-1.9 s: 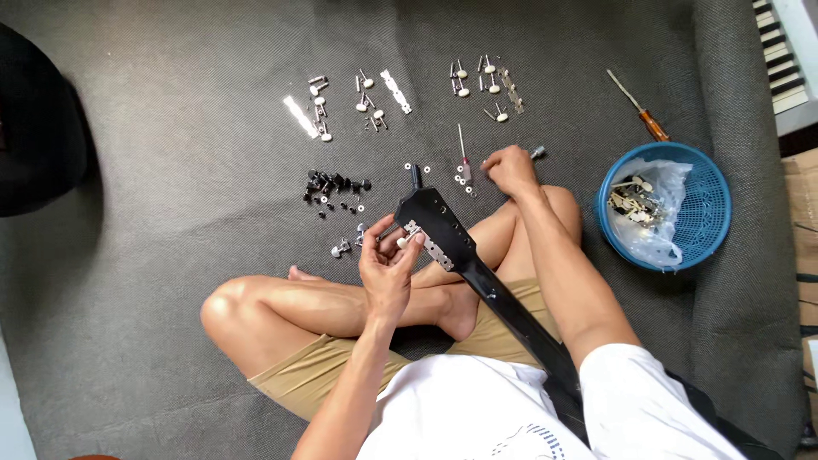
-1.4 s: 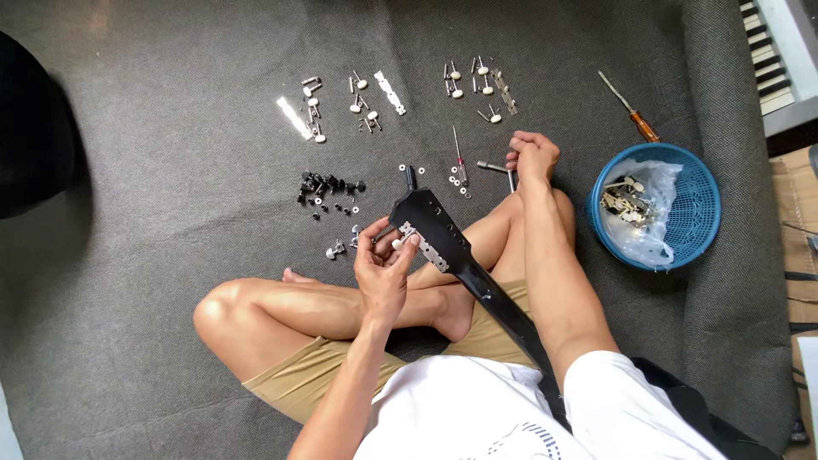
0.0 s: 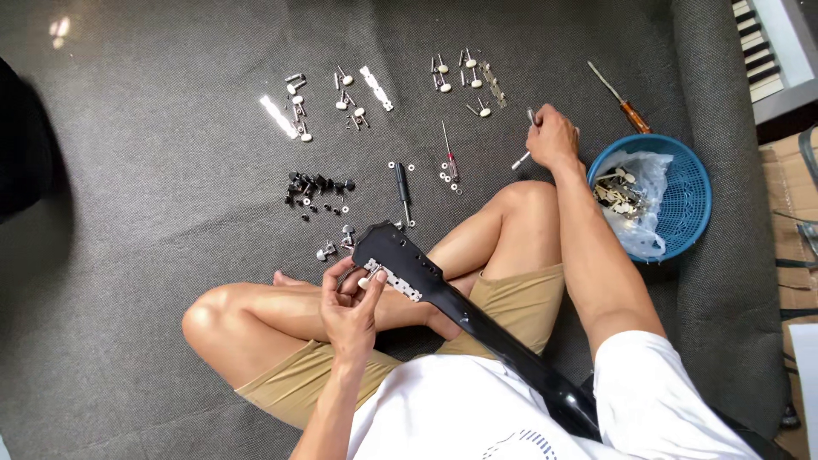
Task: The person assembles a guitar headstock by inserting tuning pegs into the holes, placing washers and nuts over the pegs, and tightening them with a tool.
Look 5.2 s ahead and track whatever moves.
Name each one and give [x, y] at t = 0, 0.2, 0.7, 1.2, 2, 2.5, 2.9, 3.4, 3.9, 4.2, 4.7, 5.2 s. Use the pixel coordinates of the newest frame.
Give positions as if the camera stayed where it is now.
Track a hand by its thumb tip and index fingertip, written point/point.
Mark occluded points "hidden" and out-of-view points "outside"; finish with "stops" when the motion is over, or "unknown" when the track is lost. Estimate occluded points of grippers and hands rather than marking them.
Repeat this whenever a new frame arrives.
black guitar: [476, 322] [475, 321] [476, 331] [480, 326] [494, 280] [484, 284] [467, 283] [464, 286] [472, 296] [481, 295] [493, 301] [476, 299]
Y-shaped socket wrench: [538, 143] [537, 152] [529, 158] stops
small red screwdriver: [450, 153] [450, 153] [450, 153] [467, 139] [459, 144] stops
tuning peg with white knob: [369, 277] [369, 278] [364, 295] [370, 288] [400, 235] [401, 238] [399, 238] [397, 239] [402, 237] [404, 238] [402, 239] [395, 242]
left hand: [383, 279]/[353, 261] [383, 278]/[353, 261] [378, 294]/[346, 276] [385, 288]/[354, 270] [414, 237]/[389, 224] [419, 244]/[391, 223] [411, 245]/[385, 222] [410, 246]/[384, 222] [410, 244]/[386, 221] [411, 243]/[388, 225] [415, 239]/[390, 222] [407, 244]/[380, 223]
right hand: [534, 129]/[536, 124] [530, 138]/[532, 134] [463, 149]/[471, 150] [471, 157]/[480, 159] [514, 80]/[514, 83] [451, 211]/[447, 202] [415, 240]/[413, 231] [408, 239]/[408, 231] [416, 234]/[442, 213] [412, 235]/[428, 203] [515, 180]/[514, 174] [457, 195]/[453, 191]

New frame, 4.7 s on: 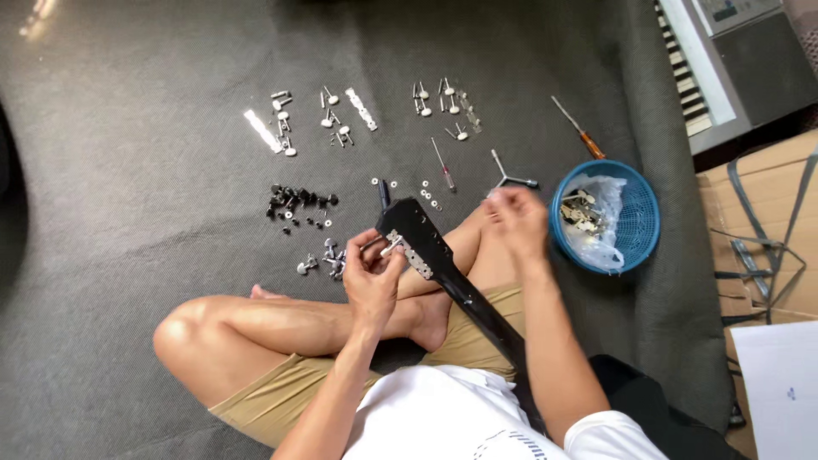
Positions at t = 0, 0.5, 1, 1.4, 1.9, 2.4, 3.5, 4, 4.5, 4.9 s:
black guitar: [477, 307] [462, 304] [454, 322] [460, 309] [473, 299] [472, 302] [470, 308] stops
black-handled screwdriver: [385, 197] [385, 197] [383, 203] [423, 177] [471, 242] [446, 264] [421, 264] [427, 270] [421, 273] [420, 272]
tuning peg with white knob: [390, 248] [385, 250] [369, 276] [379, 261] [397, 243] stops
left hand: [403, 247]/[378, 231] [397, 252]/[370, 232] [381, 278]/[355, 261] [391, 263]/[367, 244] [409, 245]/[385, 224] [407, 246]/[382, 226] stops
right hand: [494, 196]/[493, 191] [440, 209]/[436, 206] [376, 201]/[390, 191] [418, 174]/[428, 151] [470, 247]/[495, 235] [445, 270]/[460, 262] [438, 272]/[420, 252] [429, 283]/[443, 268] stops

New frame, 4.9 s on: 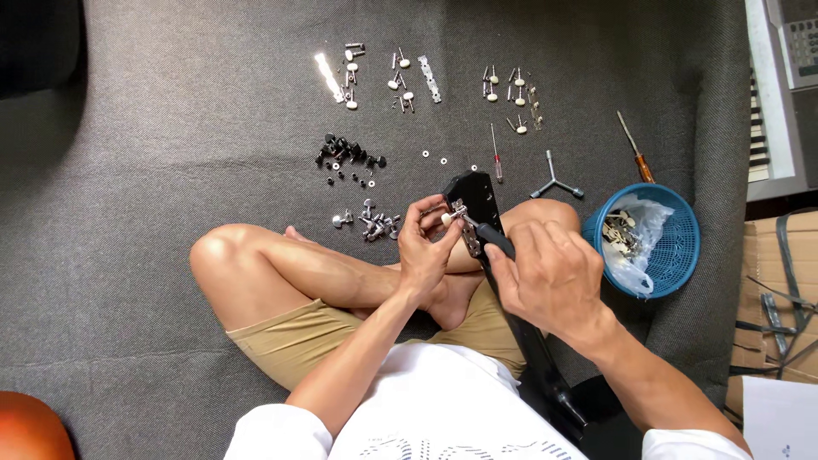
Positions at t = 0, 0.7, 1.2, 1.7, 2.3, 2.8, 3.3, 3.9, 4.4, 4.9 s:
left hand: [463, 223]/[439, 197] [462, 222]/[440, 197] [464, 222]/[441, 197] [465, 223]/[450, 198] [466, 224]/[450, 200] [466, 223]/[451, 199] [465, 223]/[451, 200] [465, 223]/[451, 200] [462, 224]/[450, 201] [462, 223]/[458, 206]
right hand: [493, 250]/[511, 241] [495, 250]/[512, 248] [495, 249]/[508, 236] [495, 251]/[510, 247] [503, 235]/[507, 233] [497, 248]/[508, 233] [495, 246]/[509, 238] [494, 247]/[511, 235] [492, 240]/[510, 234] [499, 247]/[515, 247]

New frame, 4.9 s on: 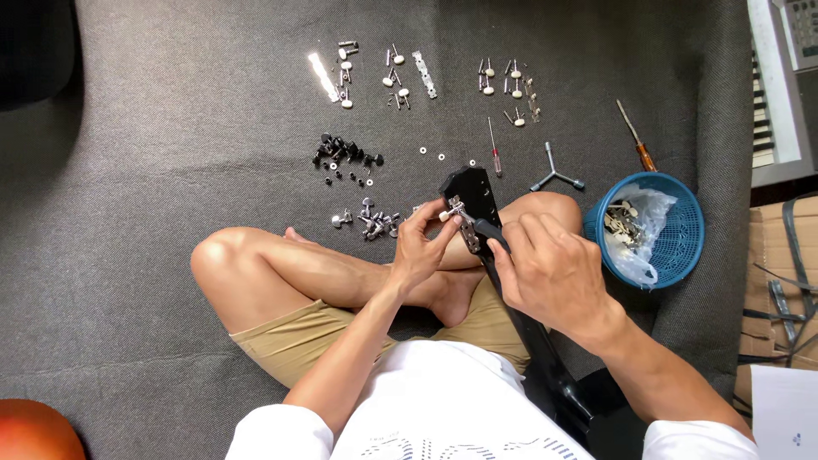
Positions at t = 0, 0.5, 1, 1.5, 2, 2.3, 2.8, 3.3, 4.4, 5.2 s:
black guitar: [507, 290] [510, 294] [512, 293] [510, 294] [513, 298] [512, 288] [514, 287] [521, 283] [527, 277] [527, 279]
black-handled screwdriver: [487, 230] [484, 229] [483, 229] [482, 234] [480, 238] [538, 211] [567, 183] [578, 181] stops
left hand: [459, 219]/[455, 202] [457, 218]/[457, 201] [460, 217]/[456, 195] [454, 223]/[447, 202] [455, 223]/[447, 201] [462, 226]/[451, 198] [448, 207]/[453, 207] [441, 205]/[443, 218] [453, 209]/[450, 215] [454, 209]/[447, 215]
right hand: [495, 242]/[511, 241] [509, 244]/[488, 224] [508, 245]/[492, 226] [490, 246]/[495, 244] [488, 252]/[493, 249] [546, 219]/[535, 207] [576, 188]/[566, 181] [590, 188]/[580, 192] [592, 190]/[576, 180] [592, 190]/[575, 180]

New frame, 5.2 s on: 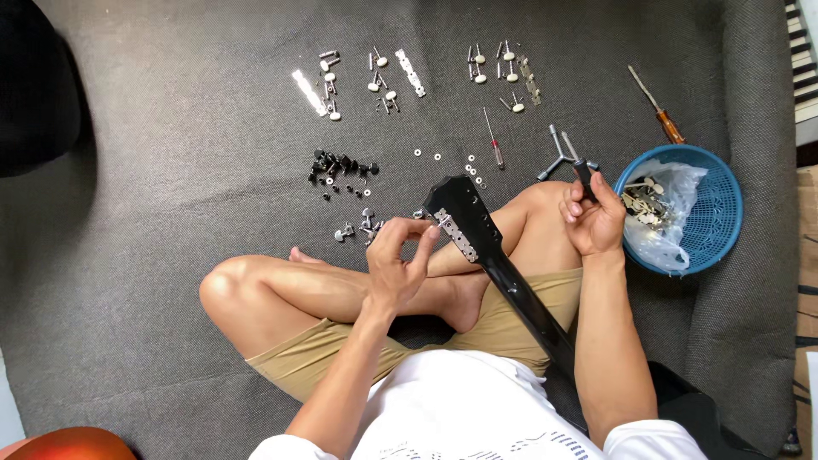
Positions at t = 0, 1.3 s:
left hand: [433, 226]/[428, 232] [429, 221]/[438, 246]

